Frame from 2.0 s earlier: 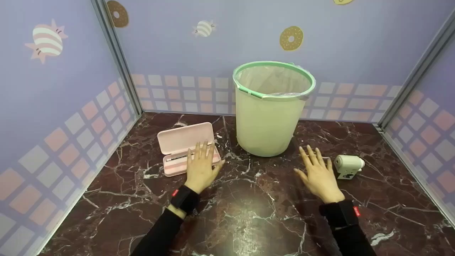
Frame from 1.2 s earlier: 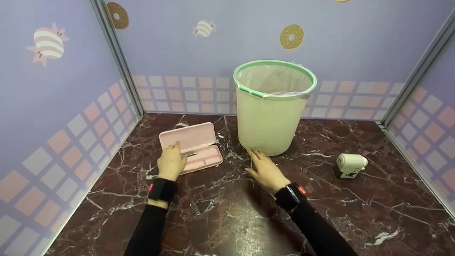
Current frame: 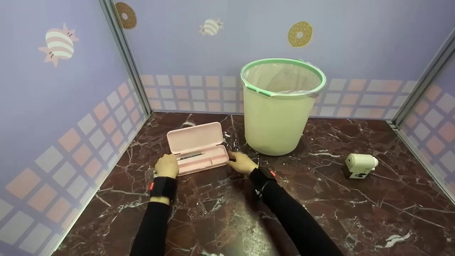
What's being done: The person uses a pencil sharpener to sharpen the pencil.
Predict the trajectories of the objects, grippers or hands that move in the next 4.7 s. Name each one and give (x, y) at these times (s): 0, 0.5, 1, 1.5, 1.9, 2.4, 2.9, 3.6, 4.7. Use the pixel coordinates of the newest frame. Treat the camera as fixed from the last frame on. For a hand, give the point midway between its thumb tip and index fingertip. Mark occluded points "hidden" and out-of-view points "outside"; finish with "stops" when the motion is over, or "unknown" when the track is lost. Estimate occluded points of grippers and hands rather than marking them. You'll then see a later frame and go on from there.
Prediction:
pink pencil case: (198, 148) (206, 154) (218, 156) (234, 161) (243, 165) (247, 168) stops
dark pencil: (191, 156) (198, 160) (209, 163) (225, 166) (233, 170) (236, 172) (239, 172) stops
left hand: (171, 159) (176, 160) (187, 165) (203, 169) (211, 170) (214, 171) (217, 172) (234, 169) (234, 167)
right hand: (225, 154) (231, 160) (244, 166) (261, 172) (271, 179) (274, 182) stops

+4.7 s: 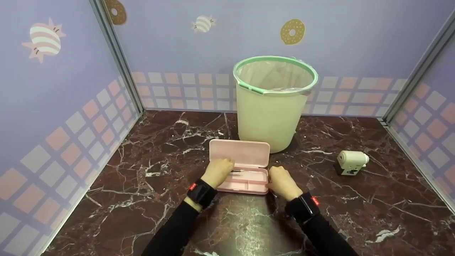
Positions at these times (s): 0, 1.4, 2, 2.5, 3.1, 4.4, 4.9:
white hand-crank pencil sharpener: (351, 162) (351, 162) (349, 162) (348, 162) (349, 163) (309, 176) (292, 178)
right hand: (267, 182) (313, 147) (345, 153) (344, 155) (344, 154) (309, 164) (293, 166)

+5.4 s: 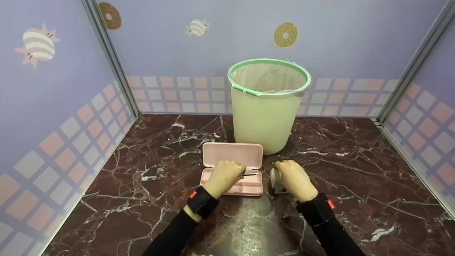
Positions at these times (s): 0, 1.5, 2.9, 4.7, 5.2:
dark pencil: (247, 174) (264, 176) (266, 175) (253, 175) (254, 175)
left hand: (239, 173) (256, 171) (258, 171) (285, 173) (284, 175)
right hand: (279, 170) (280, 172) (280, 172) (296, 176) (296, 183)

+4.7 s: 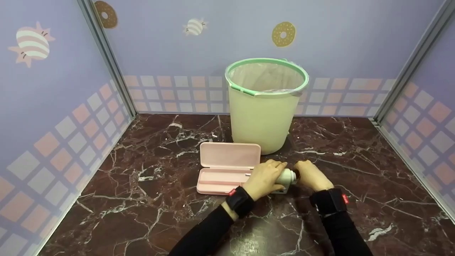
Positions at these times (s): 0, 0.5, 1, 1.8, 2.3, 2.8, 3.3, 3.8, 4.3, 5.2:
right hand: (294, 176) (294, 183) (298, 188) (300, 181) (296, 167) (291, 171) (294, 186) (298, 189) (299, 183) (293, 161)

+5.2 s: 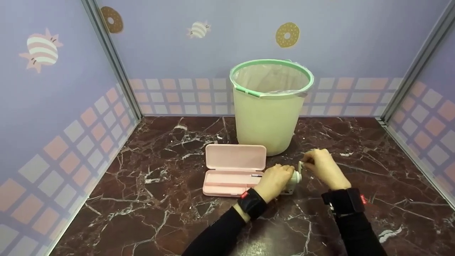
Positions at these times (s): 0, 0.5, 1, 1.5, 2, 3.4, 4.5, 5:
right hand: (299, 162) (296, 169) (299, 183) (302, 189) (303, 178) (295, 166) (300, 189) (301, 189)

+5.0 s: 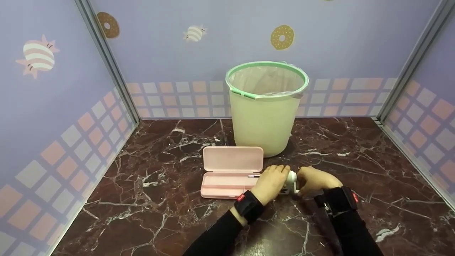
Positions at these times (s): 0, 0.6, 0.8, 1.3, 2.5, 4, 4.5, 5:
right hand: (298, 190) (300, 184) (299, 179) (297, 168) (293, 178) (295, 171) (294, 161) (290, 170)

